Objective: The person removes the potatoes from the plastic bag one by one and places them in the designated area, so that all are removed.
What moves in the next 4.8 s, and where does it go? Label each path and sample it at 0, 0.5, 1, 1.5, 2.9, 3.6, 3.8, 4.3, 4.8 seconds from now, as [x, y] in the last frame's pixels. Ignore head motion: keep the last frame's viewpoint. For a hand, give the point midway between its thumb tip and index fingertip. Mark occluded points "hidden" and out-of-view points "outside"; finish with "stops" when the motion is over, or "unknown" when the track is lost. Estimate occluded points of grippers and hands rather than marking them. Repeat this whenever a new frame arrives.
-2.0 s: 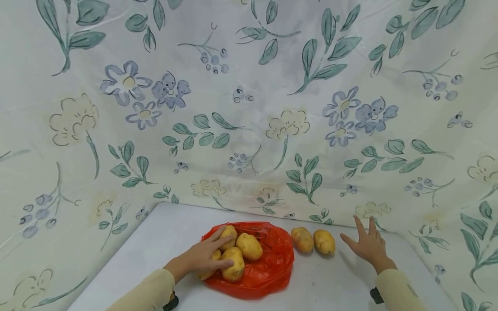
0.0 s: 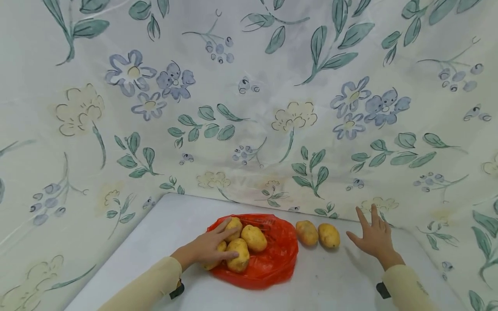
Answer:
left hand: [227, 239] [228, 239] [228, 238] [221, 234] [223, 234] [222, 235] [223, 234] [221, 232] [209, 237]
right hand: [337, 220] [323, 209] [278, 219] [249, 232] [227, 254] unknown

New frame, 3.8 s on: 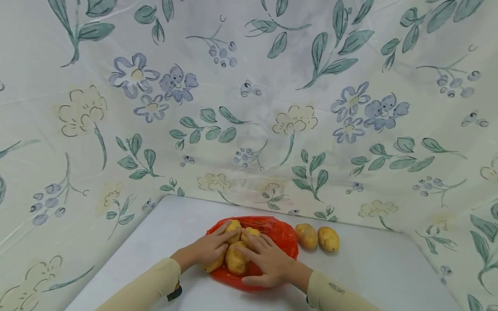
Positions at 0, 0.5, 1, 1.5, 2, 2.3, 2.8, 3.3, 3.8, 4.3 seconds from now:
left hand: [223, 236] [221, 234] [209, 239] [204, 247] [219, 240] [223, 246] [224, 247] [224, 246] [225, 246] [227, 244]
right hand: [226, 259] [240, 251] [243, 246] [240, 241] [236, 238] [235, 239] [233, 238] [237, 239] stops

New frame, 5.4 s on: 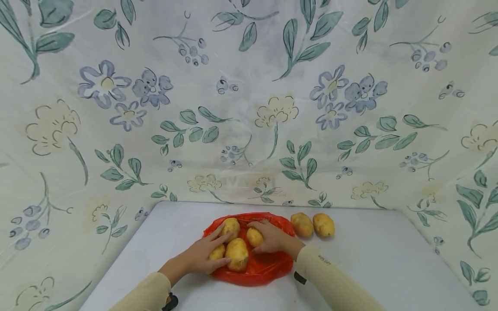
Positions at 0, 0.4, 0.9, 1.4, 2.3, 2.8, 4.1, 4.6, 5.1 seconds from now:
yellow potato: [255, 237] [255, 238] [255, 231] [258, 223] [262, 220] [263, 220] [273, 217] [286, 214] [297, 211]
right hand: [236, 237] [236, 237] [237, 232] [240, 223] [243, 219] [245, 219] [256, 216] [268, 214] [278, 210]

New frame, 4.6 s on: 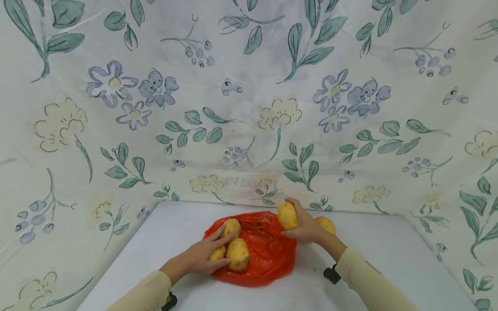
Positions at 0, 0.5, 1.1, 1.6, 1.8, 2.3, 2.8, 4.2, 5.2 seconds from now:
yellow potato: [288, 216] [298, 213] [316, 207] [328, 207] [333, 209] [342, 213] [349, 220] [347, 229] [348, 232]
right hand: [269, 215] [280, 212] [299, 205] [310, 206] [314, 207] [324, 212] [332, 219] [330, 228] [346, 216]

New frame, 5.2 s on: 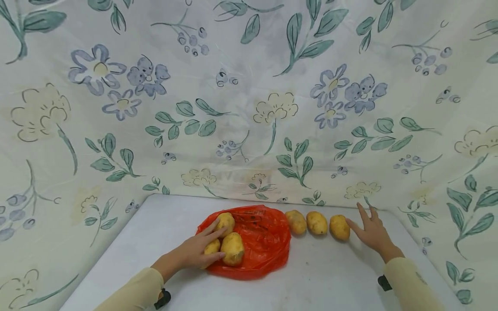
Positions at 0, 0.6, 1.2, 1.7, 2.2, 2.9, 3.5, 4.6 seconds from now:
right hand: [338, 212] [346, 218] [336, 218] [338, 219] [334, 219] [333, 218] [330, 214] [274, 210]

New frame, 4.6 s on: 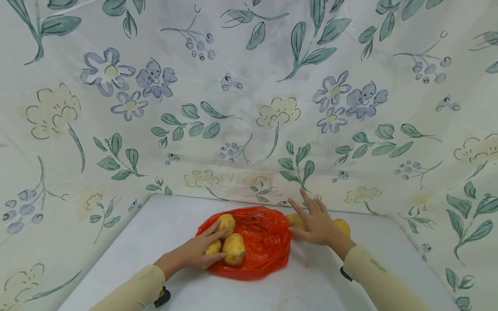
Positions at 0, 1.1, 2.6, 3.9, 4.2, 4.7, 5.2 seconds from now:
large yellow potato: [233, 250] [233, 250] [233, 251] [243, 253] [234, 256] [234, 251] [246, 238]
oval yellow potato: [212, 250] [212, 250] [212, 250] [211, 250] [202, 251] [195, 251] [193, 250]
speckled yellow potato: [226, 225] [226, 225] [226, 225] [224, 225] [216, 226] [209, 226] [208, 224]
red plastic bag: [250, 244] [250, 244] [250, 244] [247, 242] [238, 243] [231, 241] [228, 240]
left hand: [217, 239] [217, 239] [216, 240] [210, 242] [201, 244] [195, 243] [193, 243]
right hand: [275, 212] [233, 231] [212, 244] [222, 252] [213, 256] [214, 252] [224, 238]

